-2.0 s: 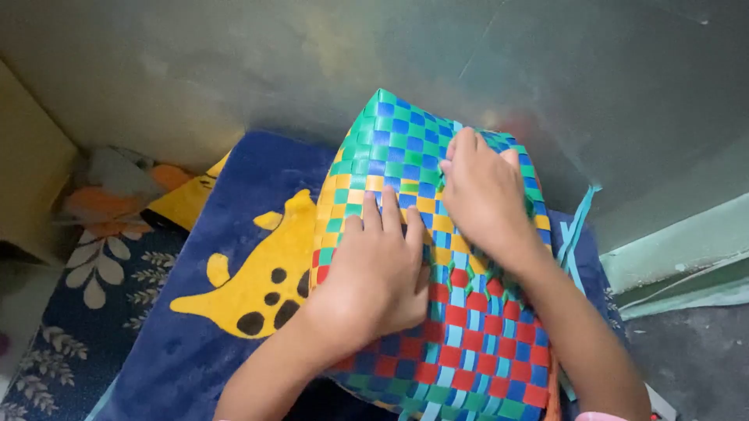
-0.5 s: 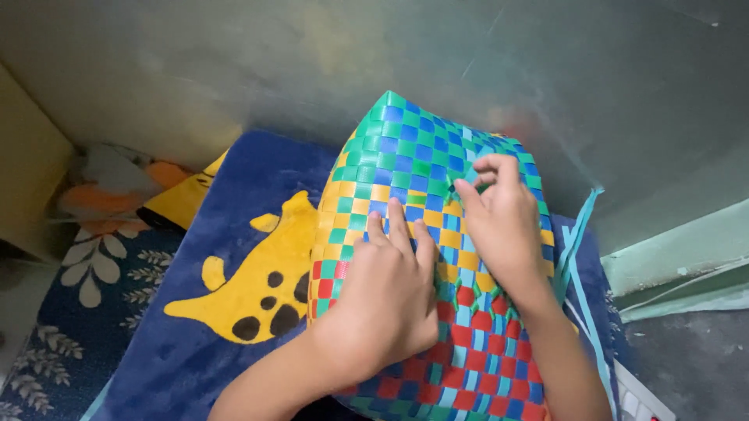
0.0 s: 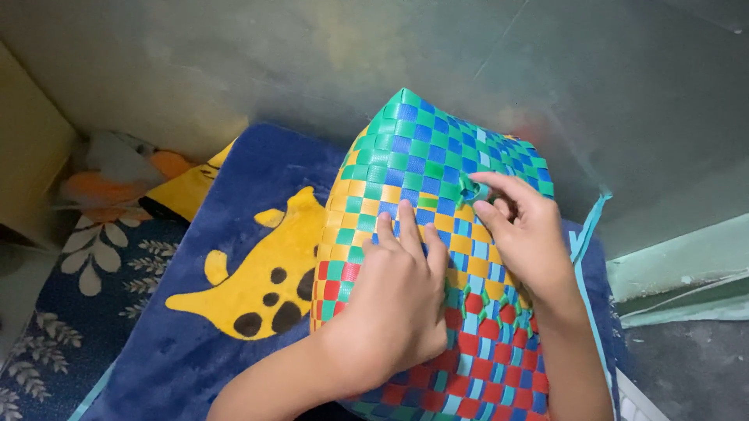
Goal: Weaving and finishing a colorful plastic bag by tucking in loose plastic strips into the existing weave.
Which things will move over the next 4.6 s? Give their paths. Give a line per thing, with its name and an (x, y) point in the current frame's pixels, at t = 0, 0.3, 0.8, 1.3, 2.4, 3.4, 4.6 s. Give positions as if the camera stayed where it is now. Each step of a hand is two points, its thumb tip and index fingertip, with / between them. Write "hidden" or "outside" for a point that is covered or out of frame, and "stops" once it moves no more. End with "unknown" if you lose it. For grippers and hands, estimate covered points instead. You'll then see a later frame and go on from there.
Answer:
colorful woven plastic bag: (445, 257) (444, 257) (443, 258) (445, 264) (448, 267) (448, 265) (455, 281)
light blue plastic strip: (477, 251) (477, 251) (474, 251) (475, 255) (474, 272) (477, 267) (481, 265)
left hand: (432, 300)/(424, 224) (432, 303)/(423, 224) (433, 304)/(422, 226) (438, 296)/(420, 225) (443, 290)/(421, 224) stops
right hand: (479, 207)/(473, 179) (482, 199)/(473, 179) (478, 208)/(478, 190) (474, 201)/(474, 193) (468, 205)/(467, 201) (471, 196)/(475, 192) (474, 171)/(476, 165)

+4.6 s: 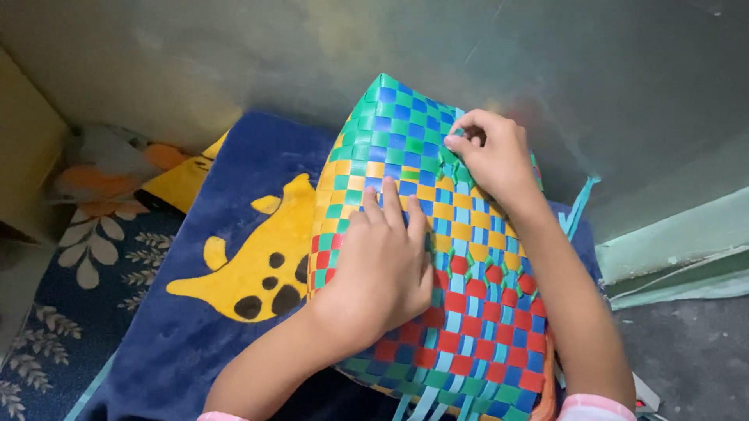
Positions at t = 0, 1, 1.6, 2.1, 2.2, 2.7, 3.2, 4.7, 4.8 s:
colorful woven plastic bag: (435, 248) (431, 243) (431, 238) stops
right hand: (453, 143)/(454, 137) (449, 136)/(468, 131) (455, 142)/(468, 120) (456, 141)/(459, 121) (455, 140)/(459, 126) (455, 137)/(454, 130) (451, 138)/(449, 129) (446, 139)/(456, 127) (448, 140)/(449, 128)

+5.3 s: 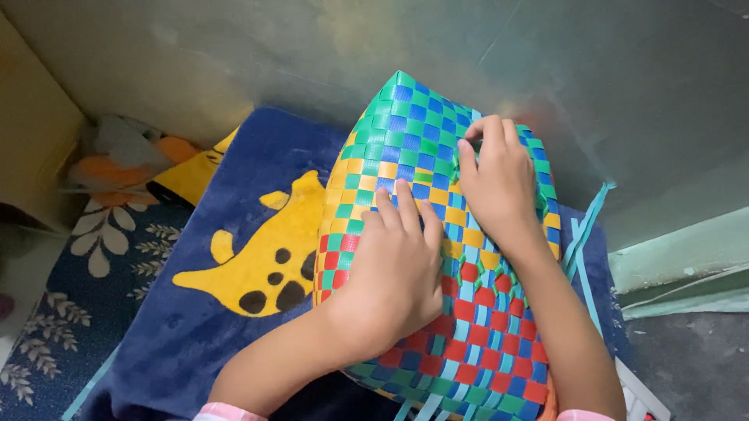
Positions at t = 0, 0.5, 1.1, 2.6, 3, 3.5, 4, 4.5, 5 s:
right hand: (467, 145)/(474, 138) (466, 145)/(479, 128) (465, 146)/(478, 128) (467, 146)/(476, 125) (465, 144)/(471, 126) (466, 142)/(467, 129) (466, 139)/(463, 135) stops

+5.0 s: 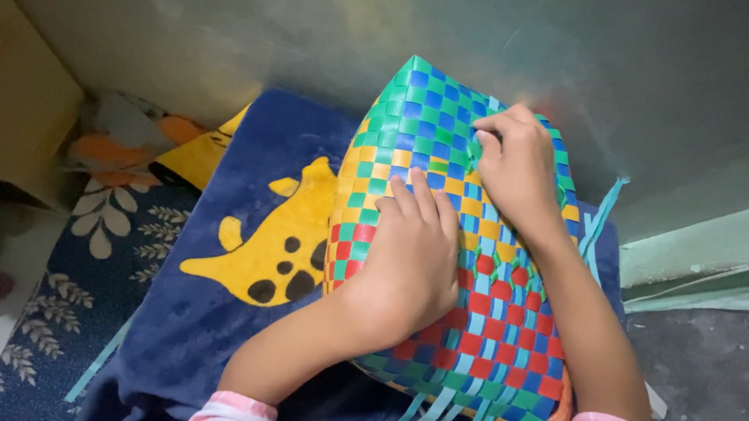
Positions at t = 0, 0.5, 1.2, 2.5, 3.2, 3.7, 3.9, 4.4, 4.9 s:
colorful woven plastic bag: (456, 236) (458, 235) (459, 238) (464, 245) (457, 244) (457, 266) (474, 284) (483, 307) (483, 307)
light blue plastic strip: (487, 243) (491, 232) (491, 238) (480, 247) (480, 247) (480, 247) (480, 247) (480, 247) (466, 251)
left hand: (448, 255)/(432, 189) (450, 256)/(433, 188) (451, 254)/(434, 188) (457, 257)/(439, 186) (443, 247)/(435, 188) (462, 233)/(439, 188) (471, 282)/(460, 255) outside outside
right hand: (487, 136)/(480, 127) (491, 132)/(488, 125) (484, 132)/(479, 128) (519, 145)/(495, 137) (519, 250)/(504, 209) outside outside outside outside

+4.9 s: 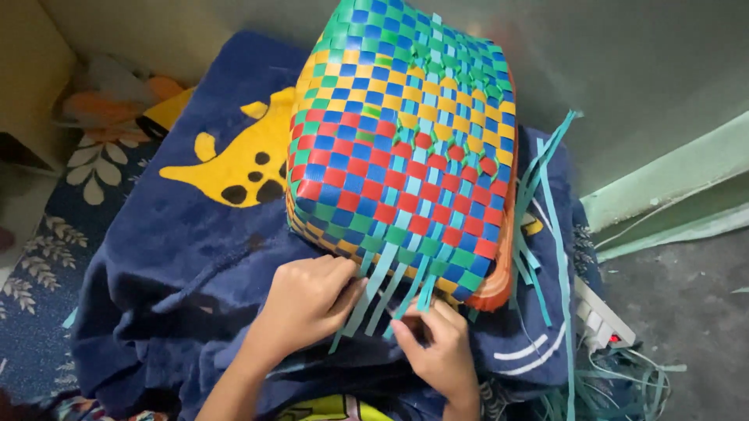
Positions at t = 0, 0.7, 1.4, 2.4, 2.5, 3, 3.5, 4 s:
colorful woven plastic bag: (404, 143) (390, 130) (389, 137) (389, 124) (389, 121) (386, 123) (386, 123) (402, 133)
light blue plastic strip: (419, 154) (417, 151) (390, 195) (392, 193) (389, 194) (392, 199) (392, 206) (422, 219)
left hand: (358, 283)/(344, 284) (356, 260)/(352, 269) (352, 235)/(343, 253) (345, 247)/(337, 258) (342, 241)/(335, 251) (354, 233)/(345, 251) (358, 240)/(351, 260) (389, 247)/(373, 266)
right hand: (396, 324)/(403, 321) (446, 186)/(442, 162) (394, 172)/(391, 130) (397, 169)/(391, 128) (397, 170)/(393, 131) (401, 171)/(395, 130) (370, 232)/(376, 221) (416, 253)/(411, 244)

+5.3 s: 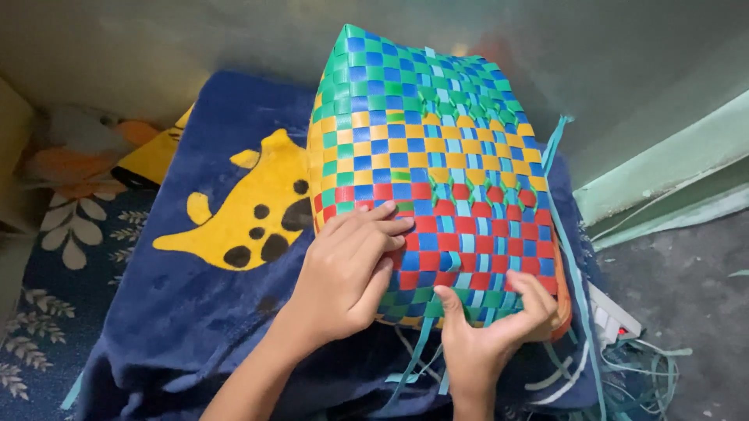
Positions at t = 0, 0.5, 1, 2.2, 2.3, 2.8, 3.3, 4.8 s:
colorful woven plastic bag: (431, 181) (435, 185) (437, 190) (445, 184) (447, 184) (446, 184) (448, 185) (442, 191)
light blue plastic strip: (447, 260) (446, 255) (443, 227) (448, 213) (450, 211) (445, 198) (451, 215) (451, 215)
right hand: (434, 285)/(513, 276) (441, 279)/(442, 268) (432, 276)/(441, 246) (462, 80)/(432, 74) (467, 81)/(434, 78) (464, 95)/(437, 86) (431, 93)/(431, 62) (428, 91)/(449, 56)

